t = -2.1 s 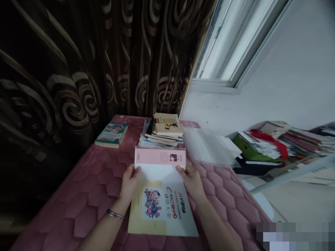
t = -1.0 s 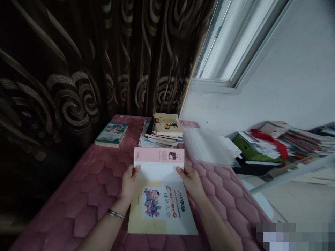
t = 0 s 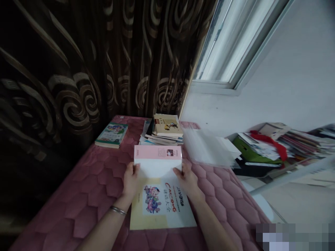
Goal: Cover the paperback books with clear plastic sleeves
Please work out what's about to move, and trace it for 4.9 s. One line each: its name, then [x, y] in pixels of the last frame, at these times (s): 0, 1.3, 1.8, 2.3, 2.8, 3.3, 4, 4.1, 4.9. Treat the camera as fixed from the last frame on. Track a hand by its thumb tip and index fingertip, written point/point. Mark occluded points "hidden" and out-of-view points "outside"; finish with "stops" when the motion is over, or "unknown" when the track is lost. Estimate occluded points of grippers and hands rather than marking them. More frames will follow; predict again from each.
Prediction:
clear plastic book sleeve: [158, 152] [156, 161] [158, 160] [155, 159] [154, 159] [154, 161] [159, 161] stops
left hand: [140, 164]/[138, 168] [141, 171]/[145, 165] [155, 168]/[157, 158] unknown
right hand: [175, 168]/[177, 170] [174, 173]/[172, 169] [174, 173]/[172, 168] [155, 162]/[157, 154] [157, 160]/[160, 152] [162, 160]/[170, 153] [142, 159]/[149, 158] [139, 158]/[146, 158] [138, 153]/[144, 153]

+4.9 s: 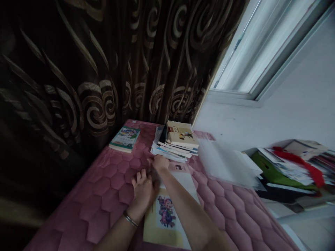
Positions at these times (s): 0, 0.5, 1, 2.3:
clear plastic book sleeve: [173, 170] [168, 170] stops
left hand: [154, 180]/[151, 175] [154, 179]/[150, 172] [187, 184]/[182, 171] [187, 182]/[183, 172]
right hand: [150, 159]/[156, 160] [180, 169]/[184, 173] [185, 170]/[188, 174] [188, 169]/[190, 169]

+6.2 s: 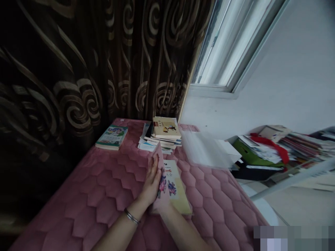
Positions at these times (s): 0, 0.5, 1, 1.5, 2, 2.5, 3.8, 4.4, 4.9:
pink paperback book: [169, 185] [168, 183] [169, 185] [167, 186] [160, 185] [158, 183] stops
clear plastic book sleeve: [159, 167] [167, 176] [168, 177] [166, 179] [159, 178] [157, 177] stops
left hand: [159, 170]/[157, 157] [172, 183]/[167, 165] [174, 189]/[171, 171] [150, 174]/[153, 168] [151, 178]/[155, 169] [177, 208]/[173, 184] [182, 239]/[181, 202] [182, 237]/[180, 203] [183, 242]/[181, 201]

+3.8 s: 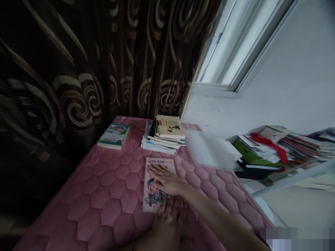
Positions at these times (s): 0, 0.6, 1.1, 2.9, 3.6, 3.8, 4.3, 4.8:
pink paperback book: [161, 184] [161, 184] [161, 183] [164, 185] [166, 177] [164, 182] [163, 186] [163, 186]
clear plastic book sleeve: [161, 178] [160, 178] [161, 177] [164, 180] [164, 163] stops
left hand: [189, 242]/[187, 204] [190, 240]/[186, 205] [191, 245]/[188, 204] [152, 203]/[158, 180] unknown
right hand: [153, 185]/[147, 171] [148, 191]/[141, 177] [157, 171]/[157, 160] [171, 182]/[171, 182] [172, 188]/[162, 182] [168, 198]/[159, 192] [167, 207]/[159, 197] [173, 206]/[164, 204]

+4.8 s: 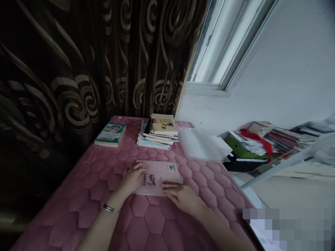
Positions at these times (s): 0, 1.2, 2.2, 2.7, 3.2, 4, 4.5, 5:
clear plastic book sleeve: [157, 158] [155, 148] [157, 152] [157, 151] [157, 151] [157, 151] [158, 148] [158, 146]
left hand: [137, 175]/[147, 170] [136, 172]/[141, 167] [137, 171]/[140, 167] [138, 172]/[140, 168] [141, 169]/[140, 171] [131, 155]/[131, 155] [144, 145]/[140, 145] [141, 148]/[142, 150]
right hand: [166, 194]/[159, 193] [164, 136]/[165, 137] [160, 194]/[154, 185] [160, 193]/[155, 187] [165, 172]/[160, 167] [146, 175]/[146, 163] [147, 175]/[146, 164] [145, 178]/[143, 166]

